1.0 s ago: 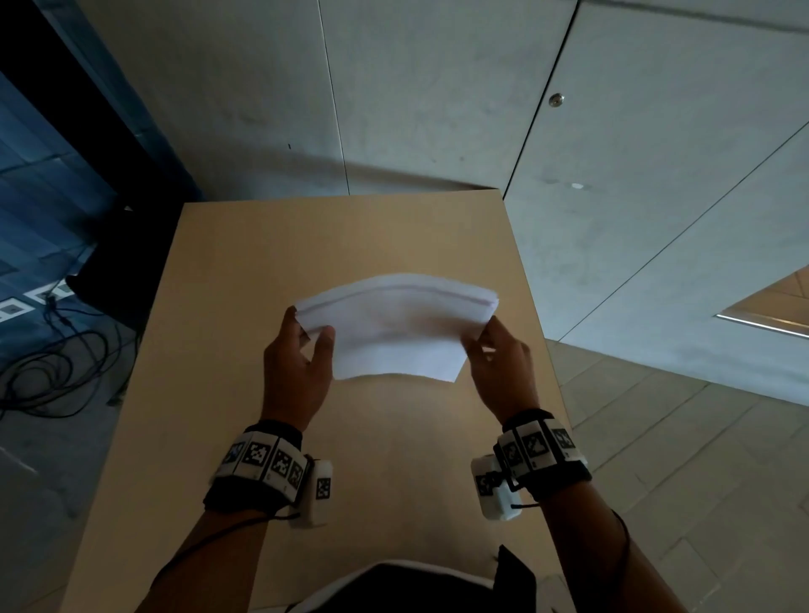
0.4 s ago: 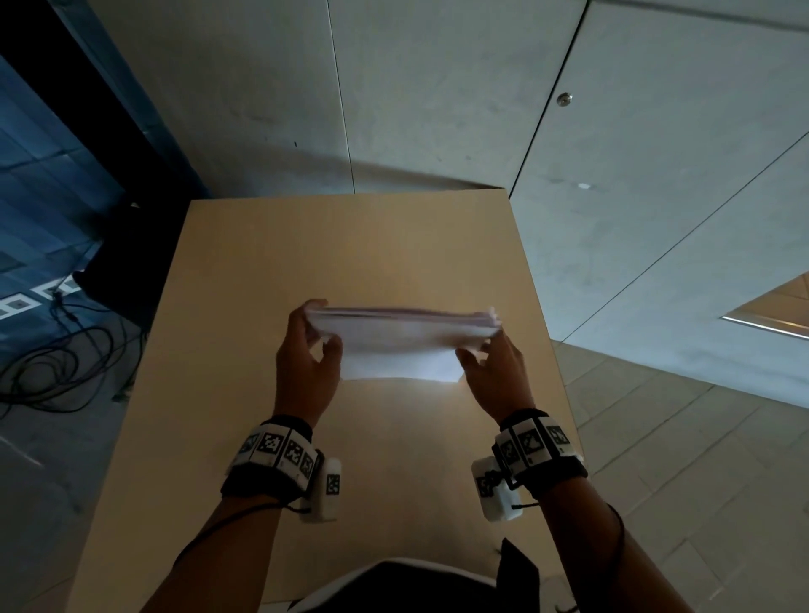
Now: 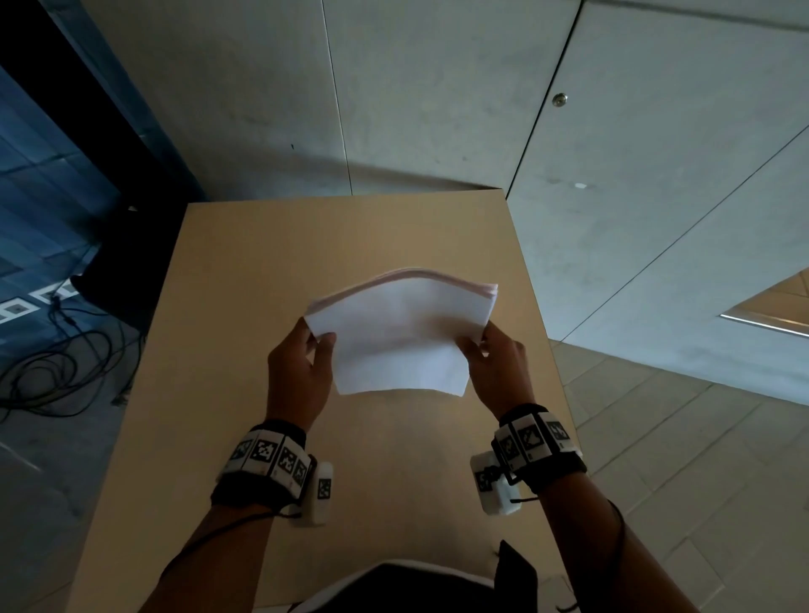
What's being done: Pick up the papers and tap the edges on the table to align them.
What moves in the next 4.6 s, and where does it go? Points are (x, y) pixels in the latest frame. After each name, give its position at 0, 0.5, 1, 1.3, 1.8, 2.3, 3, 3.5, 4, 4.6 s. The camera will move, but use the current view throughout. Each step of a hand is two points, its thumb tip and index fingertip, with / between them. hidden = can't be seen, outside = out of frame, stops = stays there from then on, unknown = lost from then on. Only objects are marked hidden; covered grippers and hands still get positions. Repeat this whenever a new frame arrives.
stack of white papers: (401, 334) (398, 336) (413, 340) (417, 332) (417, 354) (395, 351) (381, 330) (387, 345) (396, 347) (397, 338)
left hand: (327, 335)/(324, 313) (329, 346)/(328, 344) (343, 342)/(339, 348) (361, 314)/(372, 296) (351, 339)/(355, 328) (311, 344)/(303, 318) (306, 350)/(297, 338) (309, 359)/(302, 352) (317, 369)/(315, 356) (319, 304)/(316, 309)
right hand: (463, 338)/(463, 329) (461, 352)/(454, 347) (473, 366)/(475, 347) (480, 306)/(503, 240) (463, 319)/(473, 329) (472, 326)/(471, 318) (460, 356)/(456, 366) (466, 362)/(459, 365) (471, 371)/(466, 370) (484, 378)/(486, 360)

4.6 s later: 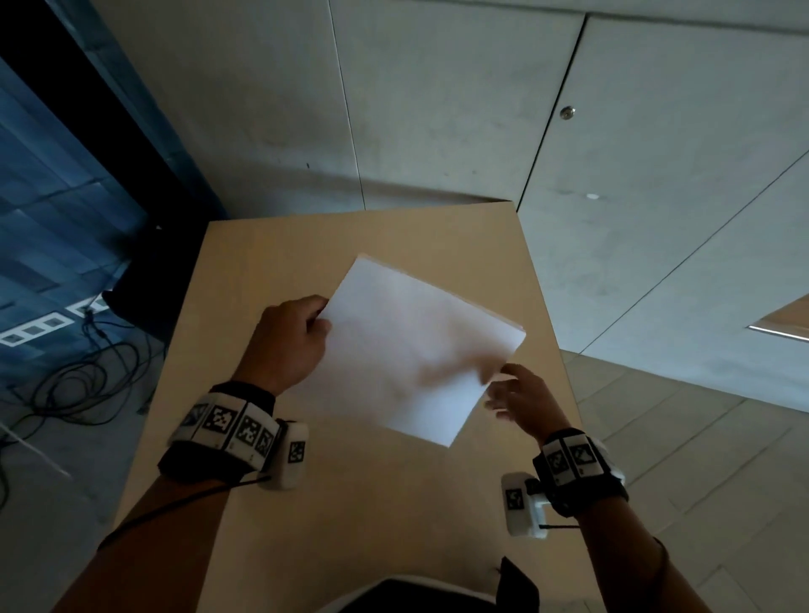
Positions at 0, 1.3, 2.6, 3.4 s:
stack of white papers: (402, 351) (412, 390) (400, 343) (372, 368)
left hand: (324, 319)/(322, 323) (351, 375)/(351, 360) (331, 359)/(330, 353) (318, 362)/(319, 357)
right hand: (490, 392)/(493, 373) (466, 352)/(456, 343) (467, 356)/(466, 353) (420, 367)/(422, 358)

